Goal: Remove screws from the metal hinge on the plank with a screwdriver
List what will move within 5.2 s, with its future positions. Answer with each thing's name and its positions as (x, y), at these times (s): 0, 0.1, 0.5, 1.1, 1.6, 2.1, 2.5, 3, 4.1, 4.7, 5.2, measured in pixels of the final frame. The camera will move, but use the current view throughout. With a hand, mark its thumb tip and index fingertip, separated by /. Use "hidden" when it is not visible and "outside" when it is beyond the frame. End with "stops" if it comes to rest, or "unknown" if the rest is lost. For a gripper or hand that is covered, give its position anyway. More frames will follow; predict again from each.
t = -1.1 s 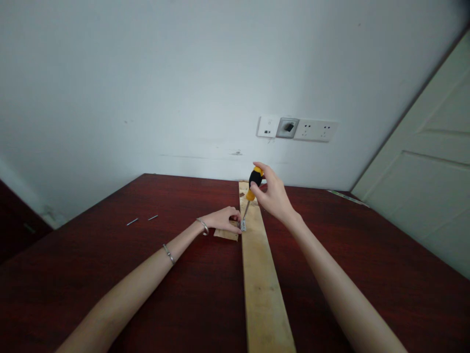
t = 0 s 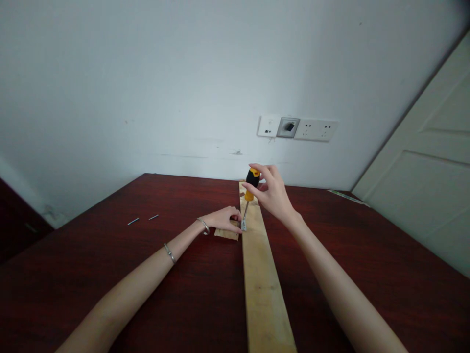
right hand: (248, 183)/(249, 167) (248, 183)/(250, 167) (249, 184)/(249, 166) (248, 184)/(253, 164) (251, 186)/(252, 163) (250, 188)/(249, 162) (248, 187)/(250, 164) (249, 187)/(250, 162) (248, 186)/(248, 162) (248, 187)/(250, 163) (253, 182)/(259, 158)

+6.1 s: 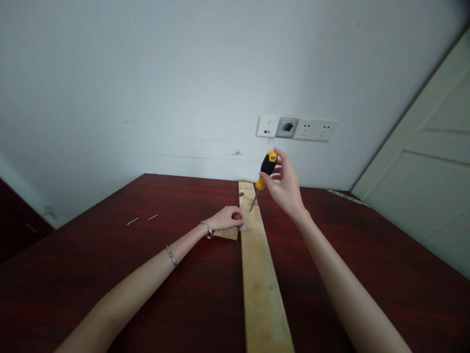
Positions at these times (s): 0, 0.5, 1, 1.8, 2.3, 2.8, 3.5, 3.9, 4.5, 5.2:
yellow and black screwdriver: (264, 177) (265, 178) (265, 177) (259, 185) (257, 187) stops
silver screw: (242, 221) (242, 221) (242, 221) (242, 221) (242, 220) (241, 216) (223, 198) (175, 211) (141, 229) (141, 232)
left hand: (244, 223)/(243, 222) (243, 222)/(243, 221) (243, 221)/(243, 221) (243, 223)/(242, 221) (243, 222)/(242, 222) (242, 216)/(242, 216) (222, 198)/(223, 198) (174, 210)/(177, 211) (140, 226)/(145, 226) (141, 230)/(143, 231)
right hand: (263, 175)/(272, 150) (264, 175)/(273, 149) (264, 174)/(273, 148) (257, 182)/(263, 161) (256, 184)/(260, 164) stops

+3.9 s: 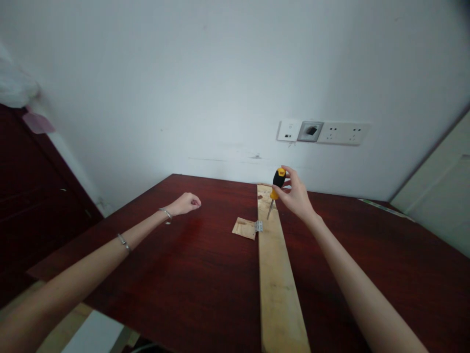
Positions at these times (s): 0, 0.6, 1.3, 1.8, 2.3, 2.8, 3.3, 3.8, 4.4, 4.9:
silver screw: (200, 206) (172, 219) stops
left hand: (198, 206)/(200, 207) (170, 217)/(174, 217) (171, 220)/(172, 221) (199, 212)/(200, 207) (256, 231)/(258, 218) (253, 235)/(259, 221) (256, 233)/(259, 223) stops
right hand: (274, 186)/(280, 168) (274, 187)/(281, 167) (273, 187)/(281, 167) (274, 187)/(281, 167) (281, 184)/(287, 158) (272, 190)/(273, 167) (272, 192)/(272, 169) (271, 193)/(271, 170) (270, 195)/(270, 169) (269, 193)/(266, 170)

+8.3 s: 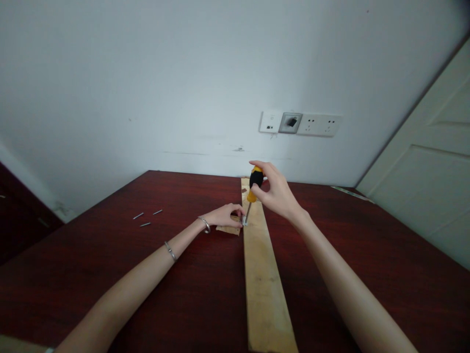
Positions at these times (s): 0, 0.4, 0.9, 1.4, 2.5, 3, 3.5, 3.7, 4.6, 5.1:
yellow and black screwdriver: (253, 189) (254, 190) (253, 190) (251, 190) (252, 189) (259, 183) (271, 179) (261, 185) (254, 188) (253, 189)
right hand: (253, 186)/(247, 164) (252, 185)/(247, 165) (249, 183)/(250, 160) (247, 185)/(245, 165) (249, 183)/(249, 163) (260, 174)/(263, 155) (270, 171)/(273, 154) (261, 177)/(263, 160) (254, 181)/(254, 166) (252, 181)/(252, 165)

